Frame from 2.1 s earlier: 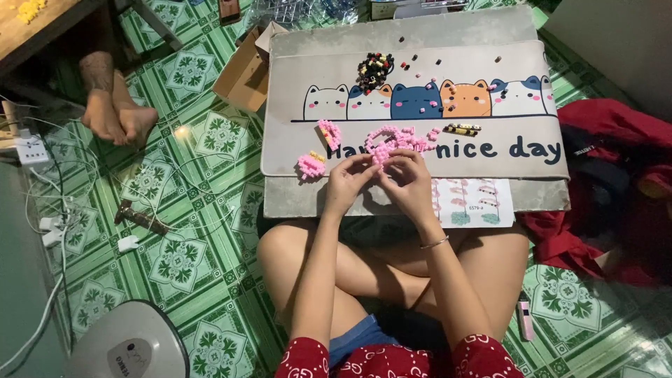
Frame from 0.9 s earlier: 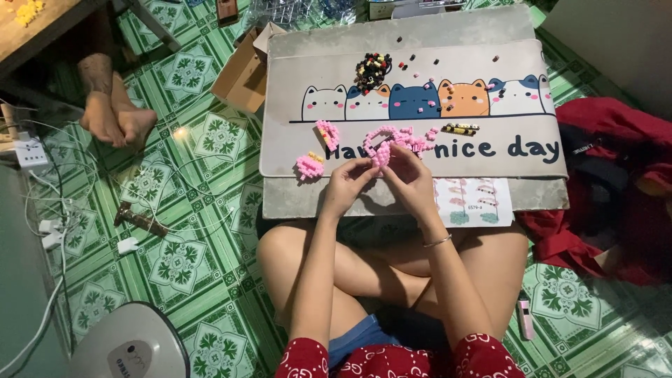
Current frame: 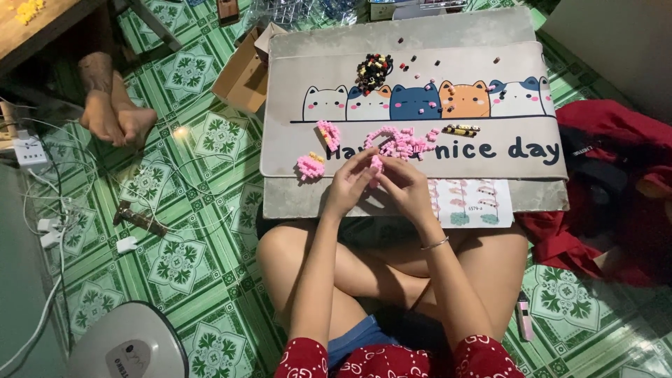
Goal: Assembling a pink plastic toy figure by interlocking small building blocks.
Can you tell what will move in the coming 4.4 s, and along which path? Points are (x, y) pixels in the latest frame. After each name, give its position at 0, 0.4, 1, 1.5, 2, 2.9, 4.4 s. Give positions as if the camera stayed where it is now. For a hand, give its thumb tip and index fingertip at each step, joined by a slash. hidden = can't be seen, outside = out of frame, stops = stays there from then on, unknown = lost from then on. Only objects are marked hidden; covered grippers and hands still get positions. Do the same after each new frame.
pink building block assembly: (376, 168) (375, 168) (375, 166) (358, 158) (367, 164) (372, 167) (378, 170)
left hand: (377, 170)/(375, 148) (378, 167)/(378, 151) (364, 159)/(368, 146) (351, 155)/(352, 137) (347, 152)/(351, 140) (364, 162)/(363, 152) (375, 166)/(376, 156)
right hand: (372, 176)/(376, 158) (373, 175)/(377, 157) (381, 169)/(385, 155) (390, 160)/(399, 141) (370, 175)/(375, 158) (387, 169)/(387, 152) (384, 165)/(383, 161)

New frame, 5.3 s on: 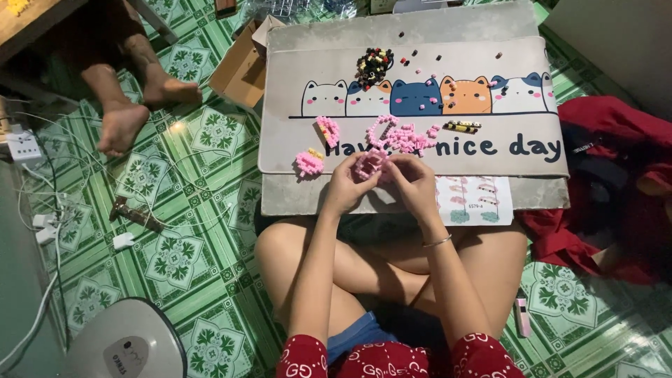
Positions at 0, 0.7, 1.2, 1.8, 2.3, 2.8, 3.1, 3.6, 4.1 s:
left hand: (385, 178)/(374, 156) (379, 173)/(373, 158) (381, 170)/(375, 156) (382, 170)/(376, 156) (378, 172)/(373, 158) (381, 173)/(376, 162) (385, 171)/(379, 160) (383, 169)/(378, 161) (378, 165)/(374, 154)
right hand: (385, 163)/(385, 158) (391, 159)/(392, 154) (383, 164)/(383, 160) (391, 157)/(391, 146) (383, 167)/(384, 162) (386, 165)/(385, 162) (397, 155)/(396, 148) (386, 164)/(384, 162) (380, 164)/(380, 158)

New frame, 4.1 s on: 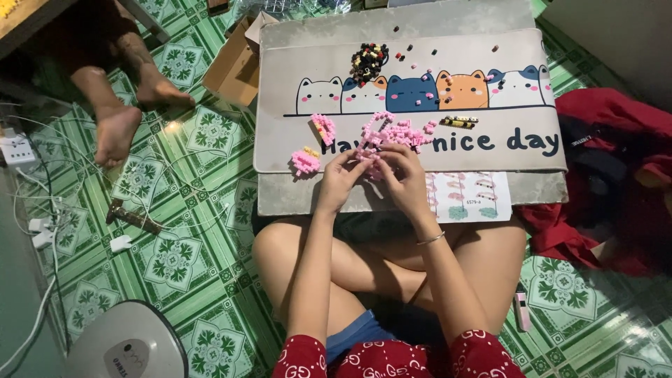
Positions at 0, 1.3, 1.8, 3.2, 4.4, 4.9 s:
right hand: (377, 161)/(376, 155) (388, 153)/(388, 142) (382, 162)/(379, 156) (380, 158)/(380, 155) (376, 166)/(375, 158) (376, 166)/(376, 158)

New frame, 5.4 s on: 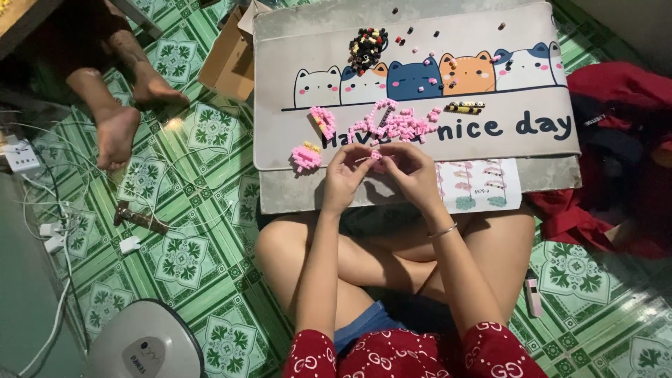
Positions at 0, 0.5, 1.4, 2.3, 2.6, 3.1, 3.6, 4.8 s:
left hand: (376, 161)/(368, 146) (377, 160)/(376, 150) (374, 159)/(372, 151) (373, 156)/(373, 147) (361, 152)/(348, 139) (350, 155)/(342, 138) (366, 159)/(365, 142) (370, 160)/(368, 153)
right hand: (379, 158)/(377, 147) (381, 156)/(380, 150) (380, 160)/(376, 154) (377, 157)/(376, 146) (390, 150)/(389, 142) (393, 149)/(392, 137) (385, 157)/(385, 145) (379, 156)/(379, 150)

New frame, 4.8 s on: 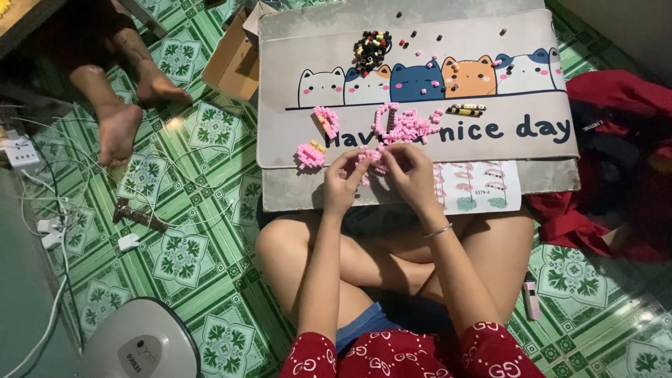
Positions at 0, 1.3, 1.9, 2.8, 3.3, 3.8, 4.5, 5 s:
right hand: (380, 154)/(380, 148) (381, 155)/(381, 153) (373, 164)/(381, 154) (378, 161)/(376, 157) (382, 151)/(383, 149) (388, 145)/(391, 130) (379, 156)/(380, 154) (378, 161)/(379, 154)

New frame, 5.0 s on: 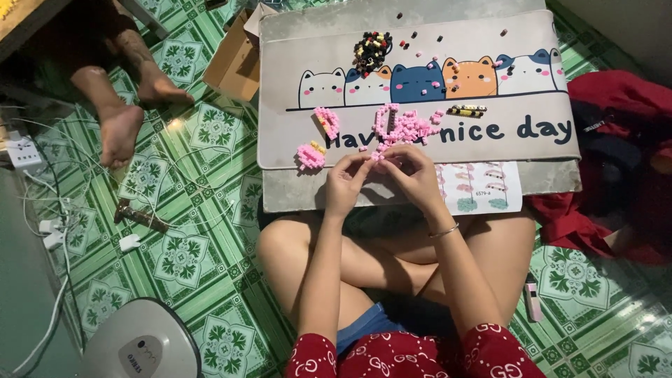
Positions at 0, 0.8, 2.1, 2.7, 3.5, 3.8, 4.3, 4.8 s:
right hand: (379, 162)/(380, 156) (379, 163)/(382, 158) (378, 169)/(376, 147) (390, 154)/(395, 128) (389, 154)/(393, 142) (378, 164)/(376, 152) stops

